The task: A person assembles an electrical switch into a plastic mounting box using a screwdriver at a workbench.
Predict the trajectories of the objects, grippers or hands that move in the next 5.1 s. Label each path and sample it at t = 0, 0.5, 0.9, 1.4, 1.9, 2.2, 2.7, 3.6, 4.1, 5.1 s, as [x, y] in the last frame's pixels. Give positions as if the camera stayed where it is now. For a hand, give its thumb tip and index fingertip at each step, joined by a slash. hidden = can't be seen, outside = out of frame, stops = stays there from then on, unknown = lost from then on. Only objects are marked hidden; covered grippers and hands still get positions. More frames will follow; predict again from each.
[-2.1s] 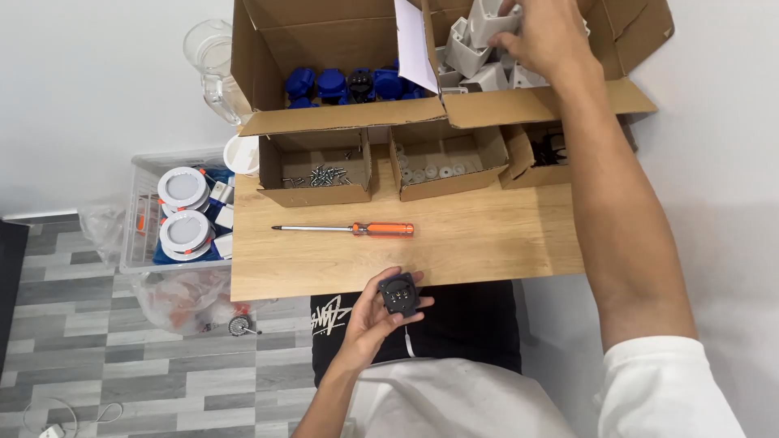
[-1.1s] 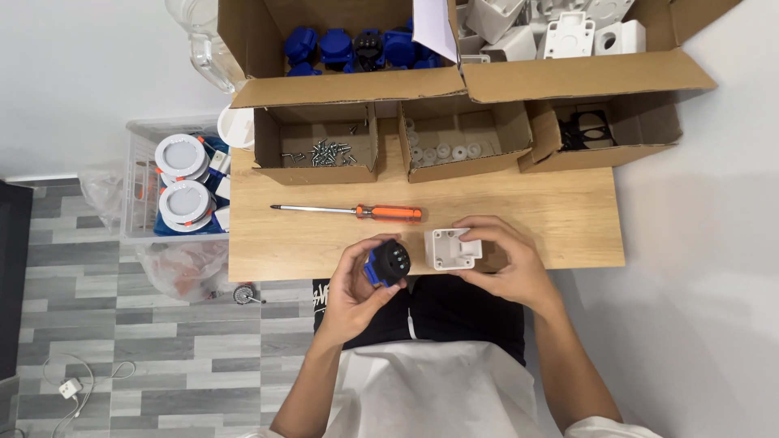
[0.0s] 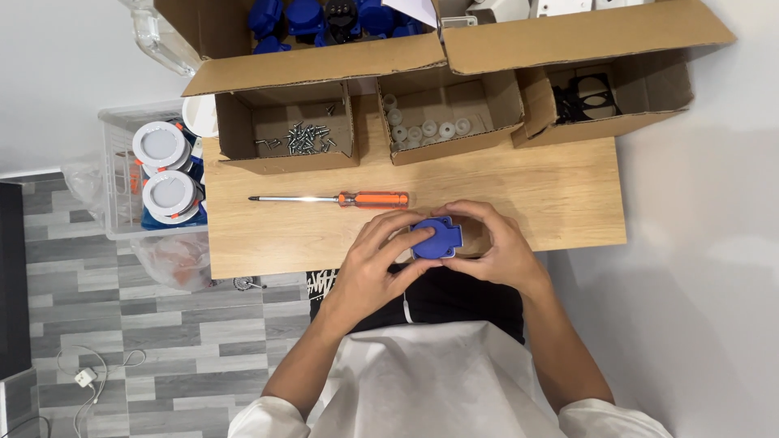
blue and black socket: [435, 238] [434, 237] [434, 236] [434, 236] [437, 240] [437, 240] [437, 240] [427, 239] [427, 242] [422, 267]
small translucent white grommet: hidden hidden hidden hidden hidden hidden hidden [484, 220] [459, 239] [450, 240]
left hand: [437, 259]/[436, 230] [439, 258]/[437, 230] [442, 257]/[441, 229] [438, 255]/[441, 229] [439, 259]/[435, 231] [440, 259]/[436, 231] [440, 260]/[436, 231] [433, 260]/[418, 214] [432, 263]/[415, 215] [430, 271]/[410, 248]
right hand: [437, 262]/[446, 203] [437, 259]/[438, 214] [437, 256]/[433, 223] [455, 258]/[441, 210] [419, 118]/[403, 112] [420, 121]/[397, 110] [420, 116]/[402, 105] [488, 229]/[478, 209] [464, 244]/[458, 227] [451, 236]/[448, 239]

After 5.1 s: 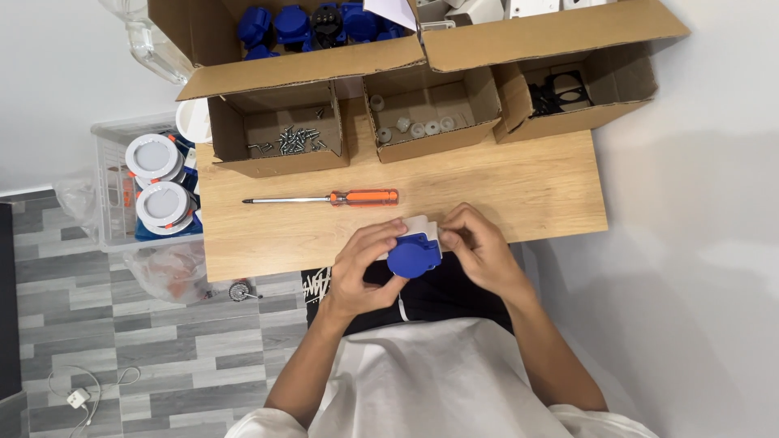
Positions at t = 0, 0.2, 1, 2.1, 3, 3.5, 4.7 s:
blue and black socket: [413, 257] [416, 267] [410, 279] [413, 296] [401, 214] [398, 208] [398, 208]
white plastic mounting box: [414, 237] [416, 246] [412, 260] [411, 280] [401, 223] [398, 217] [398, 217]
orange-handled screwdriver: [327, 198] [327, 198] [327, 198] [324, 200] [307, 105] [382, 117] [467, 229]
small metal screw: hidden hidden hidden hidden hidden [287, 127] [334, 229]
left hand: [420, 262]/[400, 239] [424, 277]/[399, 253] [419, 290]/[392, 260] [415, 307]/[399, 277] [403, 241]/[386, 200] [402, 241]/[366, 196] [332, 231]/[335, 222]
right hand: [441, 229]/[438, 233] [438, 232]/[437, 248] [440, 254]/[433, 254] [362, 209]/[351, 191] [300, 108]/[307, 98] [455, 115]/[469, 88] [551, 237]/[563, 217]

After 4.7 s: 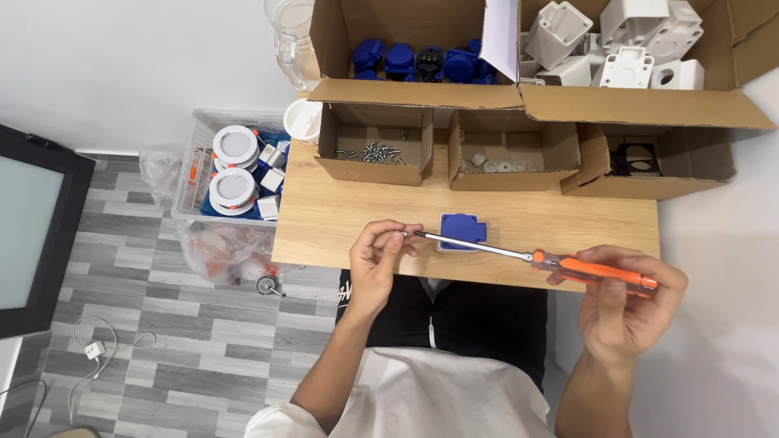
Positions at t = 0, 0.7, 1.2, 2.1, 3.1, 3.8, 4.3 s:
orange-handled screwdriver: [531, 258] [502, 268] [516, 267] [569, 189] [526, 186] [527, 203] [522, 198]
small metal screw: [405, 232] [394, 231] [402, 240] [499, 224] [492, 224] hidden hidden
left hand: [400, 235]/[403, 229] [392, 233]/[395, 227] [404, 243]/[410, 237] [498, 263]/[484, 208] [493, 260]/[478, 214] stops
right hand: [614, 281]/[629, 265] [575, 302]/[573, 298] [582, 290]/[599, 282] [587, 150]/[629, 94] [477, 155]/[522, 103] [509, 178]/[510, 105] [453, 170]/[528, 133]

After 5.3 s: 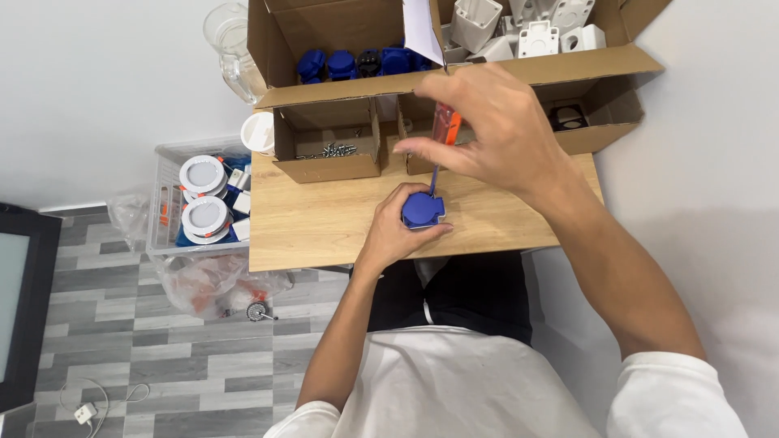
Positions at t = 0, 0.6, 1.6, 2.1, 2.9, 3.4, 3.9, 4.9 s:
right hand: [394, 147]/[420, 99] [418, 150]/[412, 95] [442, 153]/[422, 115] [400, 155]/[416, 104] [415, 154]/[416, 98] [459, 146]/[403, 119] [412, 144]/[427, 125] [432, 162]/[443, 128]

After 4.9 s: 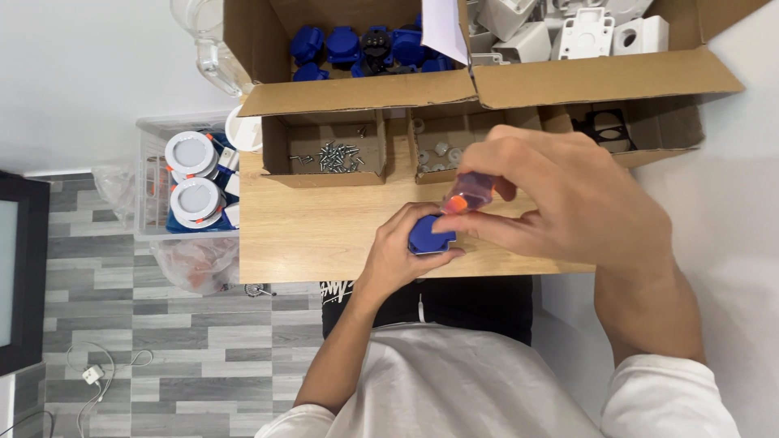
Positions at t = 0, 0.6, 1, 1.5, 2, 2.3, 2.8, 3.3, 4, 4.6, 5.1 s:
orange-handled screwdriver: [454, 206] [457, 209] [435, 174] [365, 135] [419, 132] [454, 142] [465, 148] [478, 155] [496, 212] [500, 227] [497, 259]
small metal screw: hidden hidden hidden hidden [327, 132] [341, 135] [342, 138] [341, 138] [363, 202] [378, 223] [395, 256]
left hand: [463, 255]/[440, 211] [463, 254]/[444, 214] [462, 251]/[442, 216] [459, 253]/[443, 210] [463, 255]/[442, 209] [450, 250]/[428, 207] [355, 147]/[335, 125] [338, 142]/[342, 129] [360, 206]/[359, 200] [377, 229]/[379, 226] [391, 254]/[395, 258]
right hand: [449, 213]/[467, 176] [462, 213]/[478, 167] [513, 201]/[557, 151] [384, 144]/[398, 127] [458, 138]/[502, 117] [506, 152]/[549, 137] [522, 159]/[567, 147] [534, 166]/[580, 156] [560, 226]/[600, 212] [557, 238]/[598, 226] [559, 275]/[587, 247]

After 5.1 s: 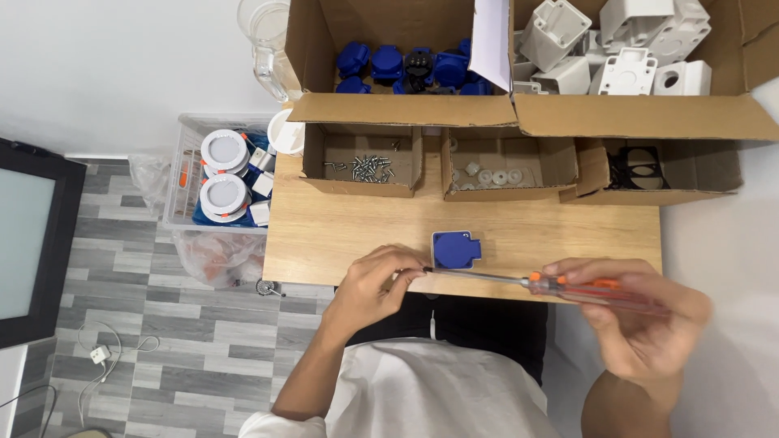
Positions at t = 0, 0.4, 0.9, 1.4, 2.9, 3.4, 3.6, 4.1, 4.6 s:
orange-handled screwdriver: [527, 282] [603, 286] [539, 267] [504, 261] [514, 273] [512, 274] [508, 269] [504, 262] [502, 269]
small metal screw: [424, 269] [483, 268] [483, 261] [476, 261] hidden [470, 265] stops
left hand: [417, 267]/[421, 271] [462, 284]/[456, 255] [473, 273]/[470, 236] stops
right hand: [590, 304]/[621, 279] [708, 313]/[673, 257] [579, 285]/[614, 246] [522, 275]/[536, 240] [467, 273]/[554, 262] [551, 313]/[539, 253] [509, 290]/[542, 232] [554, 287]/[532, 225] [505, 277]/[527, 237]

